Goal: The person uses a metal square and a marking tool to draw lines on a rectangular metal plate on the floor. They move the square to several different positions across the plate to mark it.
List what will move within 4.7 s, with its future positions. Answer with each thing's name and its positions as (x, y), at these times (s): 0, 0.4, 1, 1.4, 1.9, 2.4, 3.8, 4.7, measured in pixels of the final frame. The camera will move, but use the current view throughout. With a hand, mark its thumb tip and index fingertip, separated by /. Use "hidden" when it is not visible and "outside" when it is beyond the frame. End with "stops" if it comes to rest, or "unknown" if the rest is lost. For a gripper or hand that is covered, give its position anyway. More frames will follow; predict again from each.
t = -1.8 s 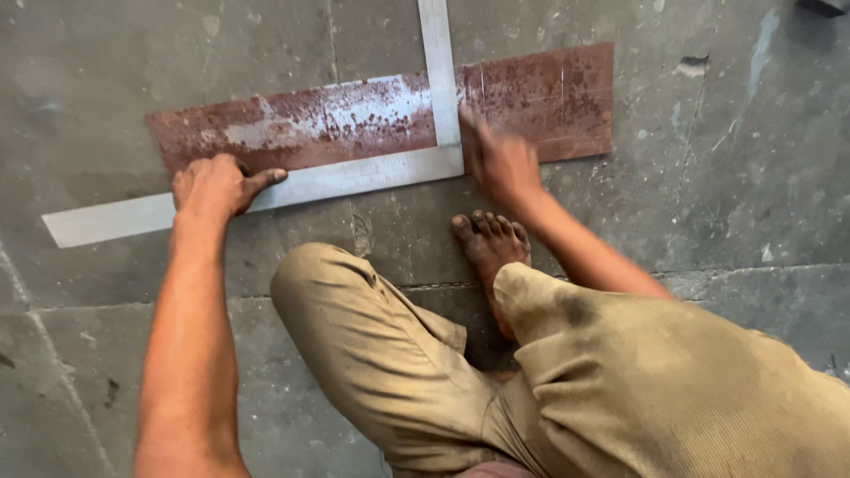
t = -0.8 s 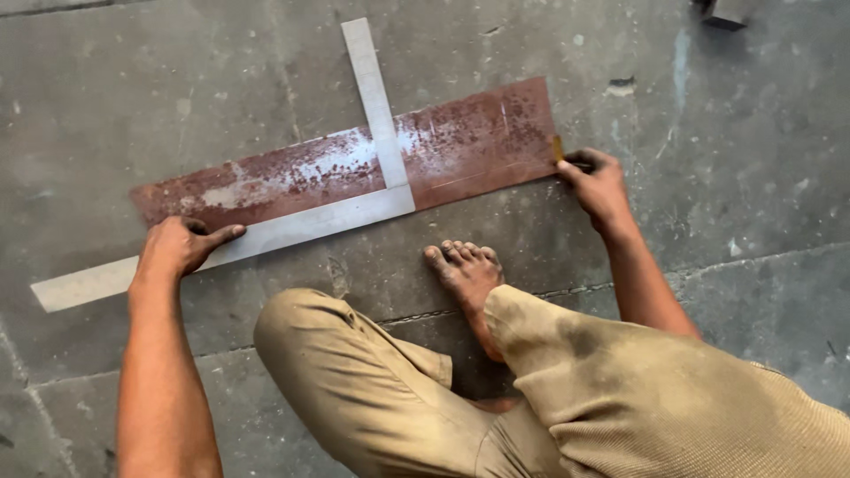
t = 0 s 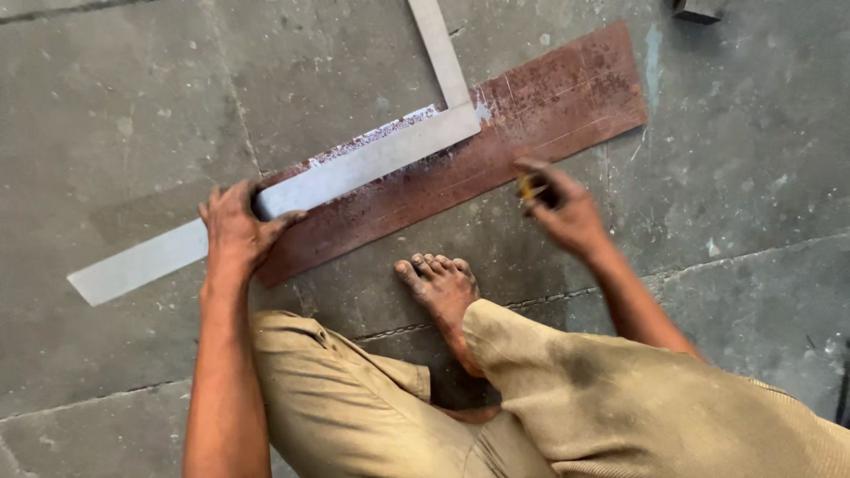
L-shaped steel square: (359, 166) (376, 162) (377, 163) (377, 163) (380, 161) stops
small yellow marking tool: (527, 189) (504, 178) (473, 164) (474, 150) (434, 167) (393, 185) (372, 181) (408, 175)
left hand: (304, 217)/(264, 192) (310, 216)/(286, 181) (313, 211)/(289, 175) (316, 211)/(293, 176) (319, 210)/(295, 171) (321, 202)/(298, 163) stops
right hand: (532, 201)/(526, 160) (505, 217)/(495, 195) (476, 169)/(477, 157) (468, 156)/(470, 142) (487, 200)/(492, 197) (388, 189)/(387, 177) (380, 192)/(382, 185) (401, 178)/(404, 168)

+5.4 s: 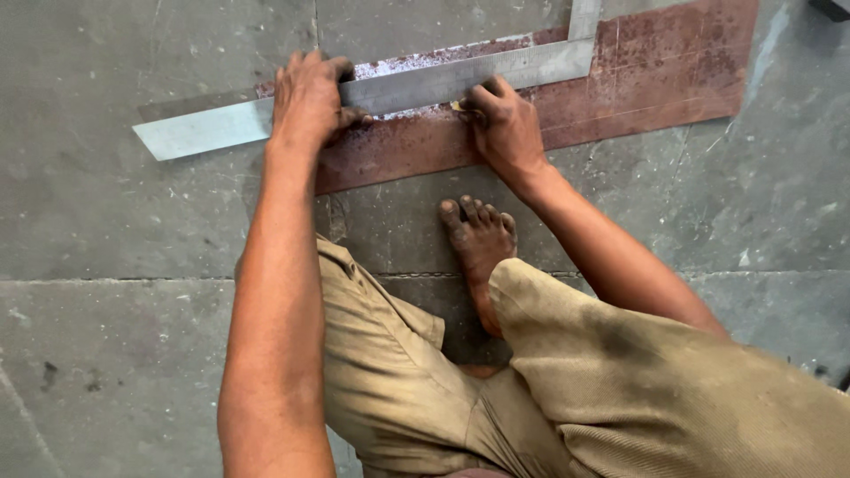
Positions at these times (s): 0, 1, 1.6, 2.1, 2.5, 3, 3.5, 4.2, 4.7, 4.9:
L-shaped steel square: (445, 82) (386, 156) (392, 159) (392, 156) (376, 165) (322, 192) (324, 190) stops
small yellow marking tool: (461, 106) (580, 110) (526, 60) (529, 50) (561, 140) (467, 171) (496, 100) (462, 170) (485, 144) (494, 134)
left hand: (358, 118)/(350, 69) (331, 154)/(299, 153) (333, 158)/(300, 160) (335, 154)/(299, 157) (317, 166)/(285, 166) (258, 193)/(228, 203) (267, 188)/(234, 192) stops
right hand: (473, 108)/(471, 101) (589, 121)/(583, 105) (534, 79)/(528, 42) (538, 82)/(535, 45) (564, 158)/(561, 122) (487, 184)/(477, 169) (499, 121)/(501, 80) (484, 168)/(483, 149) (499, 180)/(505, 168) (515, 143)/(513, 126)

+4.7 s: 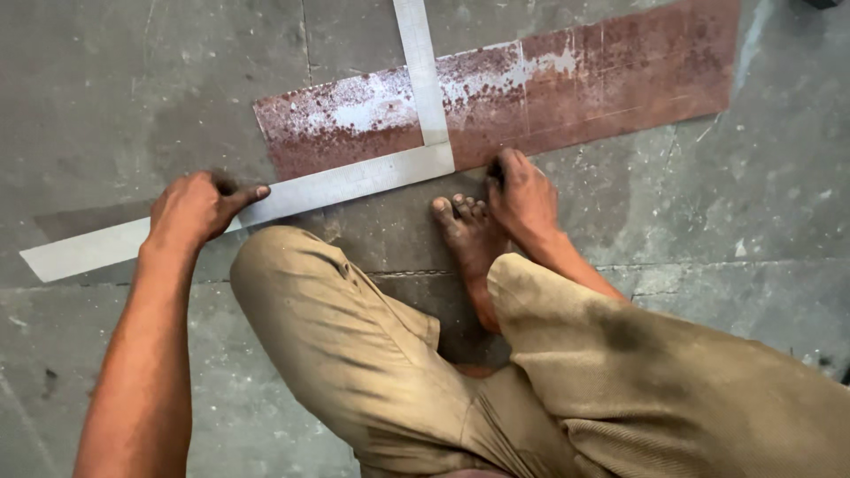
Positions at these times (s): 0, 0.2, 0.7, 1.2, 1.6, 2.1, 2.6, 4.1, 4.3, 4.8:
L-shaped steel square: (323, 187) (324, 187) (321, 188) (324, 188) (299, 203) (301, 203) (302, 201) (361, 110) (356, 108) (363, 113)
small yellow marking tool: (477, 141) (486, 130) (451, 88) (454, 109) (505, 130) (482, 132) hidden (573, 170) (556, 160) (507, 131)
left hand: (265, 192)/(234, 200) (265, 190)/(235, 195) (268, 190)/(239, 195) (268, 192)/(239, 196) (242, 206)/(212, 213) (245, 208)/(209, 215) (245, 202)/(211, 209) (319, 139)/(284, 105) (314, 127)/(274, 90) (319, 136)/(277, 104)
right hand: (492, 176)/(498, 164) (507, 139)/(504, 122) (460, 116)/(448, 82) (461, 136)/(449, 100) (515, 157)/(504, 127) (493, 132)/(488, 119) (445, 178)/(436, 140) (578, 180)/(574, 148) (554, 186)/(541, 164) (505, 138)/(508, 124)

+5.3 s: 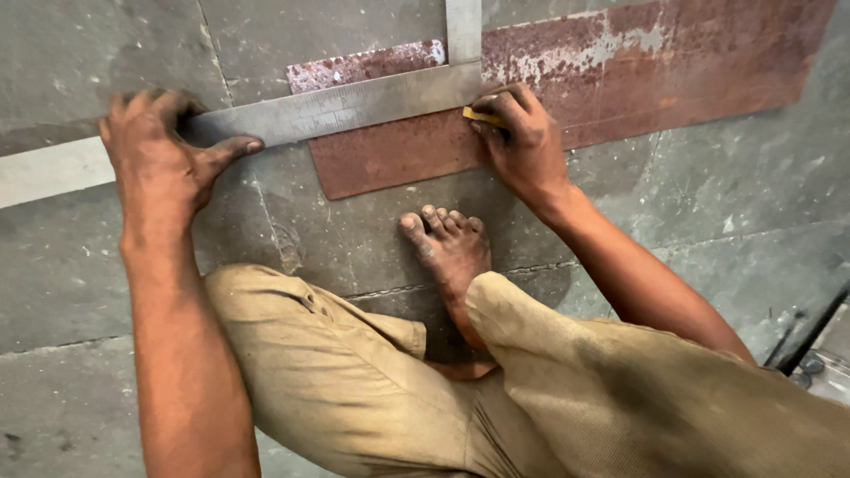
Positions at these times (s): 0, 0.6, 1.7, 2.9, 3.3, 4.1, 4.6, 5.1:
small yellow marking tool: (482, 117) (504, 119) hidden (488, 113) (473, 116) (441, 121) (433, 117) (443, 173)
right hand: (478, 121)/(482, 104) (498, 121)/(503, 105) (493, 155)/(496, 152) (482, 118)/(487, 106) (493, 192)/(496, 192) (437, 128)/(440, 111) (439, 117)/(444, 111) (451, 173)/(450, 161)

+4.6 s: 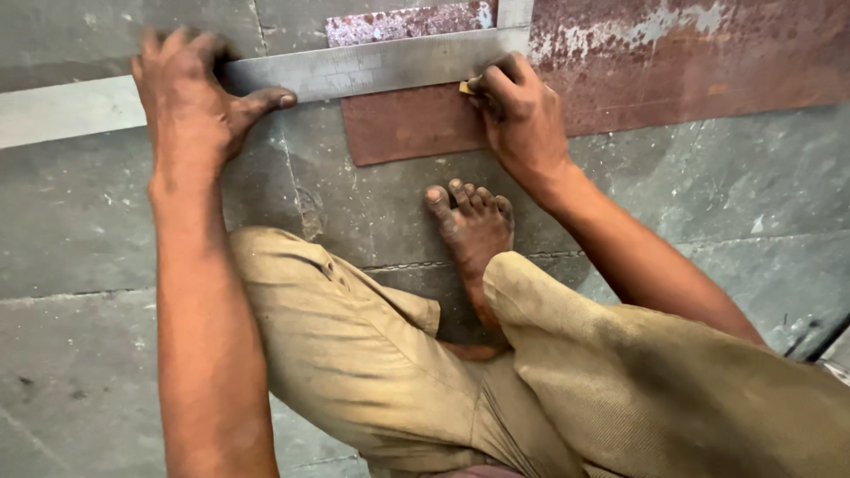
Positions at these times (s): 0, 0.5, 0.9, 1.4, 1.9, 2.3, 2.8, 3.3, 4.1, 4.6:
L-shaped steel square: (351, 70) (349, 70) (351, 72) (348, 71) (351, 71) (279, 84) (263, 92) (288, 85) (290, 83) (280, 88)
small yellow marking tool: (469, 88) (472, 148) (466, 97) (452, 89) (473, 95) (489, 101) (465, 93) (481, 124) (451, 97) (469, 152)
left hand: (285, 108)/(229, 60) (286, 108)/(230, 55) (284, 111)/(231, 66) (286, 108)/(230, 63) (286, 106)/(233, 56) (218, 120)/(163, 73) (197, 130)/(144, 87) (222, 130)/(168, 81) (225, 122)/(166, 72) (207, 128)/(151, 80)
right hand: (475, 87)/(482, 82) (481, 148)/(481, 135) (458, 102)/(461, 86) (460, 95)/(465, 91) (470, 159)/(467, 152) (479, 106)/(478, 87) (459, 99)/(460, 84) (480, 136)/(478, 125) (446, 104)/(446, 87) (468, 157)/(461, 143)

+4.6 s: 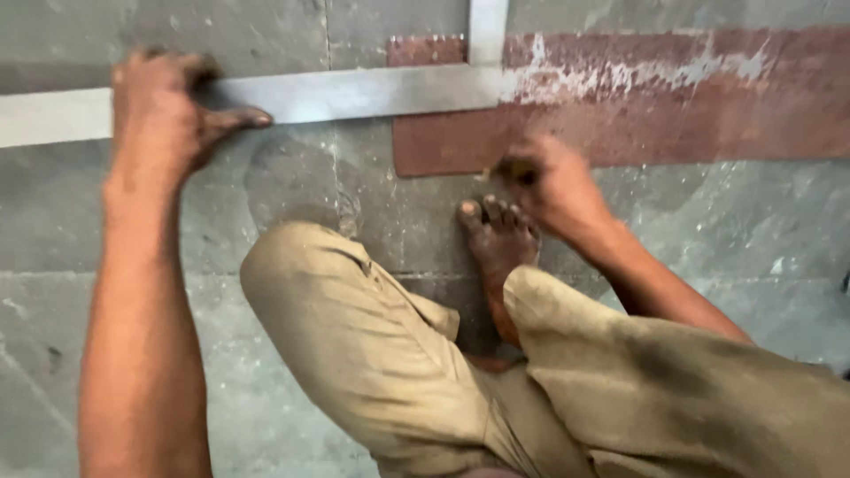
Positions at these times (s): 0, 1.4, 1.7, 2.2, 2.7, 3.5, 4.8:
L-shaped steel square: (332, 96) (313, 99) (313, 99) (312, 98) (358, 141) (381, 154) (380, 146)
small yellow marking tool: (507, 173) (426, 119) (446, 148) (440, 119) (492, 106) (572, 84) (578, 47)
left hand: (261, 128)/(215, 79) (245, 126)/(197, 83) (245, 127)/(197, 80) (244, 129)/(198, 80) (316, 134)/(282, 123) (338, 151)/(293, 146) (340, 141)/(296, 139)
right hand: (505, 177)/(500, 164) (436, 152)/(437, 146) (449, 168)/(443, 153) (451, 136)/(453, 127) (561, 161)/(559, 153) (577, 112)/(587, 81) (569, 73)/(594, 24)

